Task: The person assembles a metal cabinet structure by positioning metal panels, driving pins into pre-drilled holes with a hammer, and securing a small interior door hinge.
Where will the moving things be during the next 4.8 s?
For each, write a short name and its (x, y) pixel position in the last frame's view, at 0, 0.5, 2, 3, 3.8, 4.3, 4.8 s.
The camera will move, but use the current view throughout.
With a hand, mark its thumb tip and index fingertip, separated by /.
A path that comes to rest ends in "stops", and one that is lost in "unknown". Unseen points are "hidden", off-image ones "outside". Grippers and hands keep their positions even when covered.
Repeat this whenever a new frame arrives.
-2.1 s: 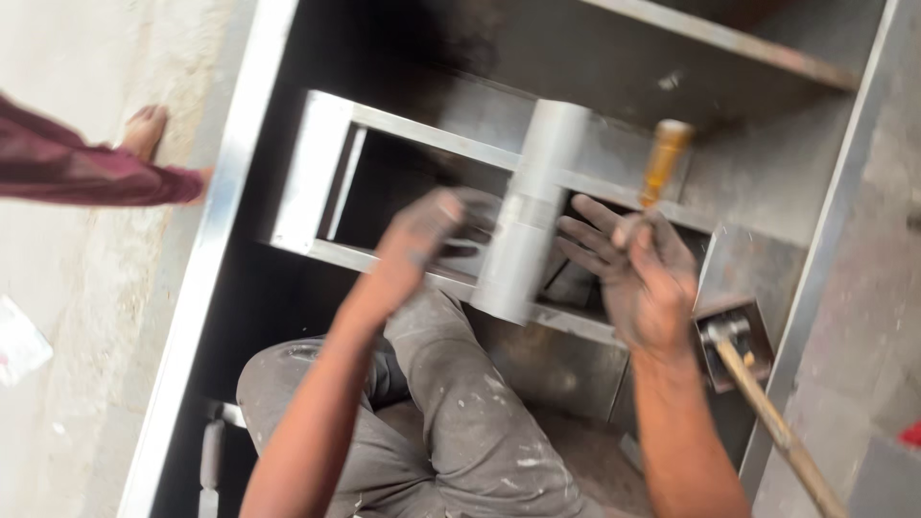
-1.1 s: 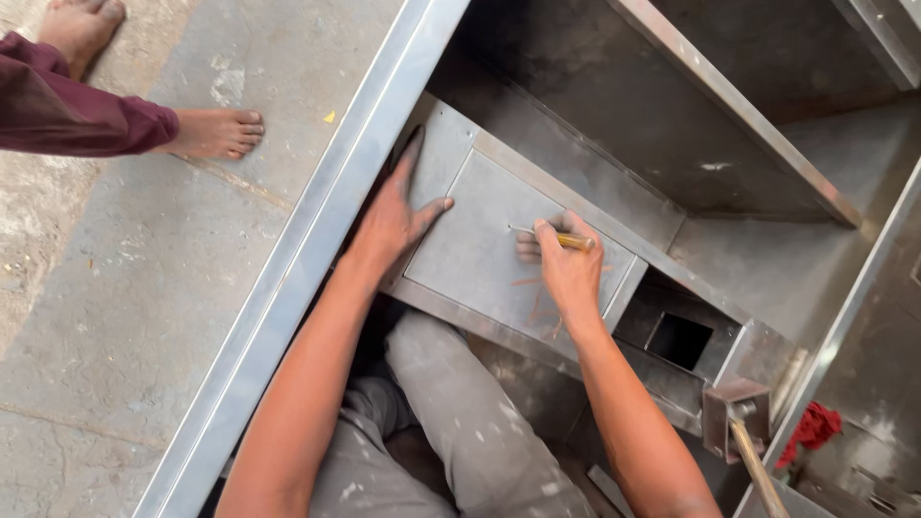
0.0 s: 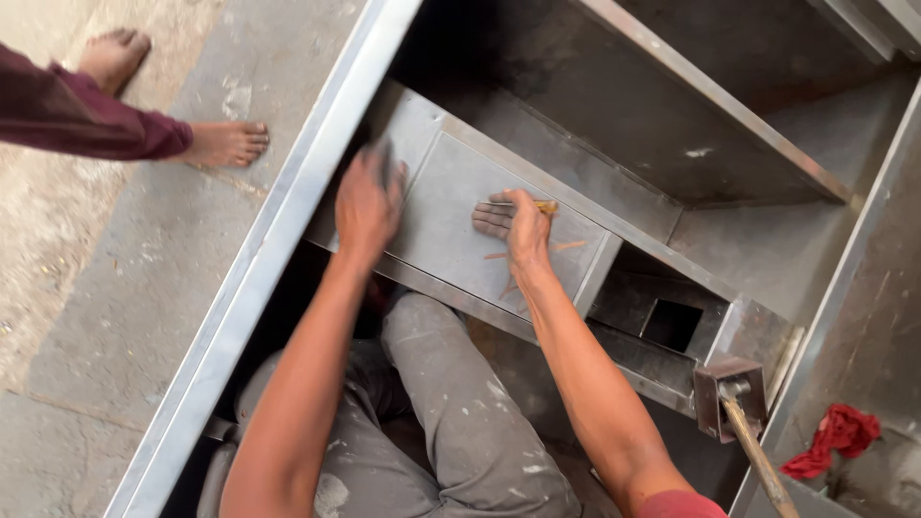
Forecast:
ball-peen hammer with wooden handle: (751, 446) (733, 436) (858, 283) (787, 403) hidden hidden hidden
yellow-handled awl: (534, 206) hidden outside (840, 468) outside (496, 92) (394, 69)
small rectangular metal door: (497, 226) (673, 300) (659, 290) (614, 264) (651, 311) (657, 319) (657, 319)
left hand: (400, 176)/(386, 165) (761, 348)/(736, 339) (757, 353)/(742, 345) (706, 318)/(687, 307) (765, 451)/(770, 403) (418, 142)/(382, 108) (419, 141)/(393, 121)
right hand: (510, 189)/(490, 197) (791, 440)/(798, 432) (912, 365)/outside (826, 461)/(862, 419) (918, 493)/(898, 465) (495, 81)/(497, 79) (384, 66)/(397, 59)

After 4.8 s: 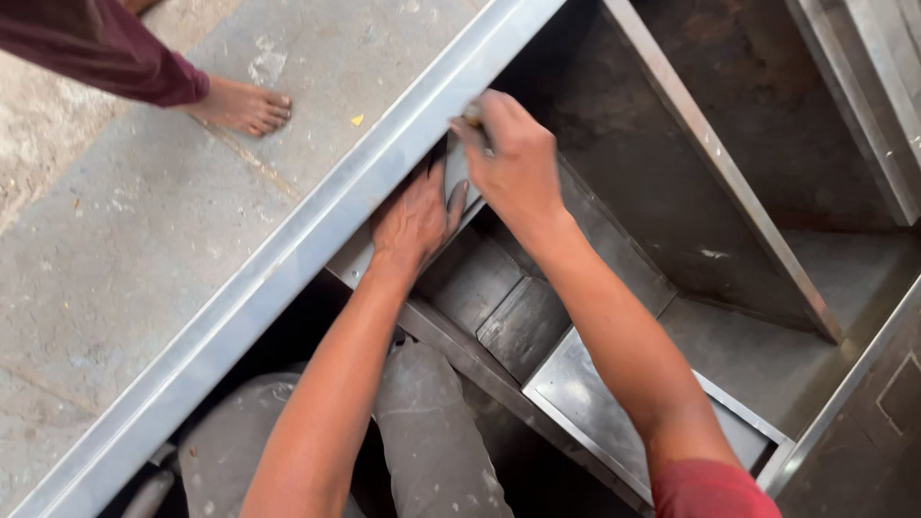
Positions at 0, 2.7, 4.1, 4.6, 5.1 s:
ball-peen hammer with wooden handle: hidden (783, 370) outside outside hidden
yellow-handled awl: (472, 121) (467, 132) hidden (447, 102) (448, 139)
left hand: (463, 187)/(438, 155) (454, 155)/(465, 120) unknown
right hand: (461, 114)/(479, 111) (667, 324)/(718, 283) outside (679, 373)/(713, 337) (458, 128)/(467, 127)

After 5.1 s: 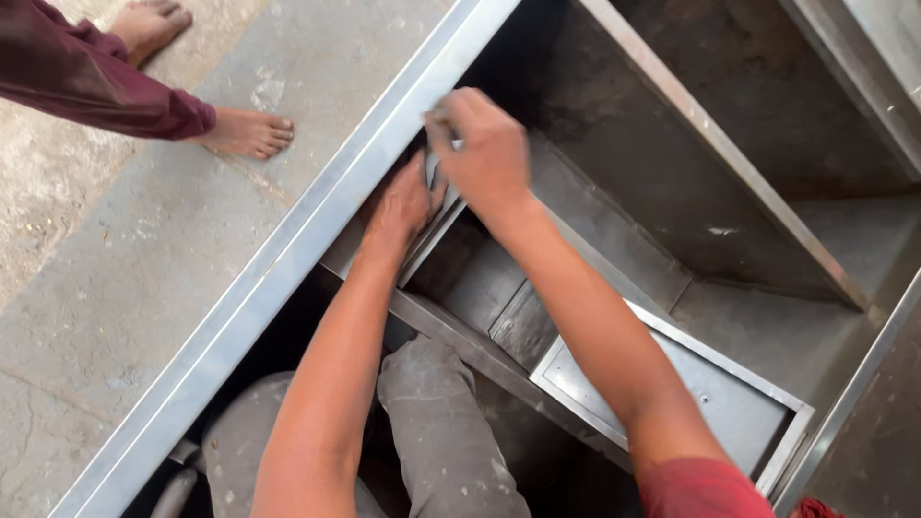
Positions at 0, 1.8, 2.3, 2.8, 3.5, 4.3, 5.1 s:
yellow-handled awl: (440, 127) (584, 338) (584, 338) hidden hidden hidden hidden
right hand: (449, 116)/(457, 115) outside (752, 516)/(745, 506) outside (442, 153)/(420, 145) (443, 152)/(422, 144) (466, 154)/(448, 146)

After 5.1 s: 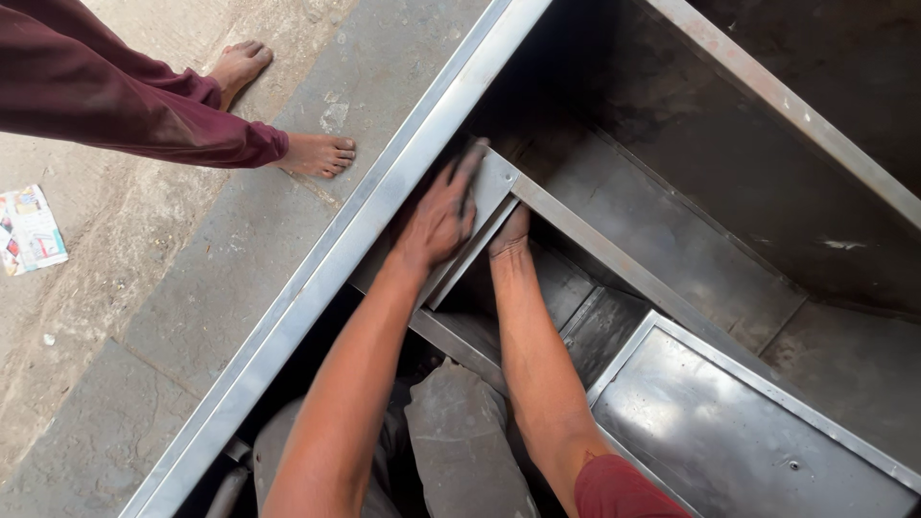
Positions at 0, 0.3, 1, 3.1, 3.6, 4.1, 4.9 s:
ball-peen hammer with wooden handle: outside outside outside outside outside outside (526, 174)
left hand: (467, 203)/(481, 143) (468, 205)/(476, 151) (494, 183)/(498, 145) (427, 228)/(425, 221) unknown
right hand: (513, 170)/(492, 163) (510, 252)/(500, 246) outside (529, 190)/(491, 183) (721, 445)/(748, 445) outside (556, 220)/(566, 186)

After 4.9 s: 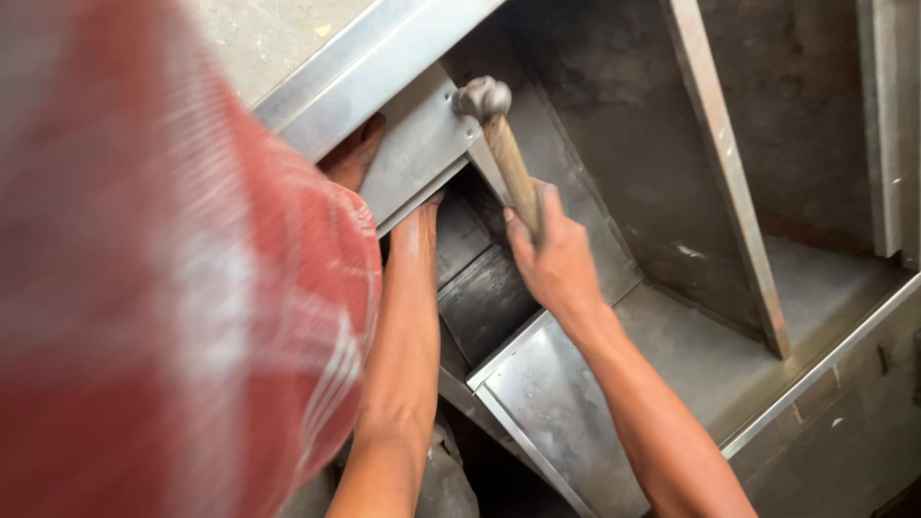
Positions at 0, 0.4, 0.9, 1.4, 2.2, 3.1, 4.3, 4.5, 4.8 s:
ball-peen hammer with wooden handle: (508, 161) (522, 165) (669, 131) (843, 276) (583, 132) (571, 345) (434, 294) (455, 314) (552, 488)
flat steel backing block: hidden hidden hidden hidden hidden hidden hidden (376, 219) (357, 231)
left hand: (421, 120)/(437, 119) (412, 114)/(429, 115) (407, 112)/(425, 113) (410, 116)/(428, 119) (407, 112)/(428, 118) (415, 131)/(433, 141) (389, 268)/(408, 182) (417, 275)/(439, 188) (534, 369)/(570, 344)
right hand: (516, 215)/(535, 177) (557, 223)/(583, 205) (602, 208)/(624, 191) (745, 222)/(743, 222) (560, 207)/(579, 212) (568, 385)/(592, 340) (449, 319)/(463, 265) (474, 372)/(488, 318) outside/(584, 512)

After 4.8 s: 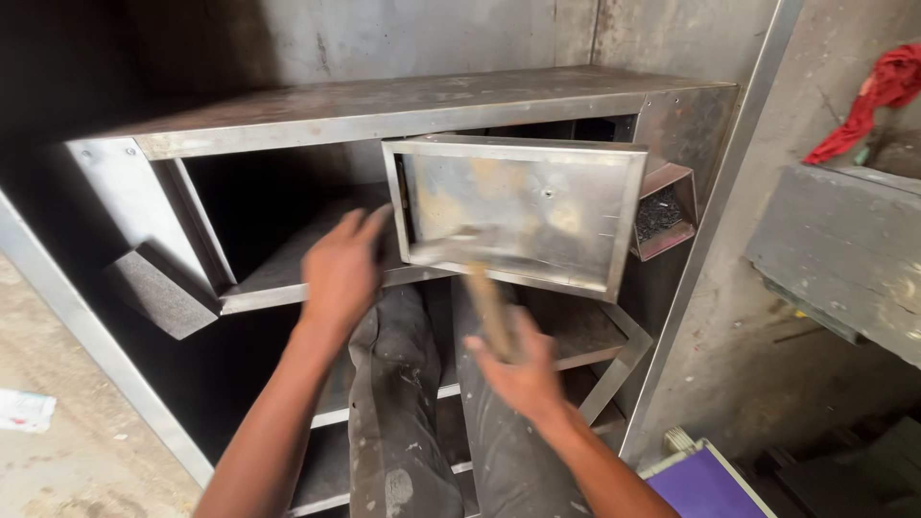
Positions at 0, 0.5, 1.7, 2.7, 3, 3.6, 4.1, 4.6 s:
ball-peen hammer with wooden handle: (486, 302) (738, 292) (498, 202) (525, 213) (655, 357) (539, 382) (494, 329) (489, 345)
small rectangular metal door: (515, 213) (493, 215) (316, 287) (414, 290) (523, 217) (540, 210) stops
left hand: (364, 250)/(376, 203) (432, 233)/(429, 197) (280, 315)/(277, 310) (324, 287)/(331, 281) (619, 275)/(606, 262) (445, 333)/(456, 331) (282, 268)/(273, 257) (269, 208)/(240, 213)
right hand: (467, 340)/(489, 317) (688, 319)/(701, 322) (485, 157)/(484, 157) (528, 159)/(531, 163) (624, 352)/(628, 358) (508, 388)/(521, 378) (479, 345)/(486, 299) (491, 368)/(492, 330)

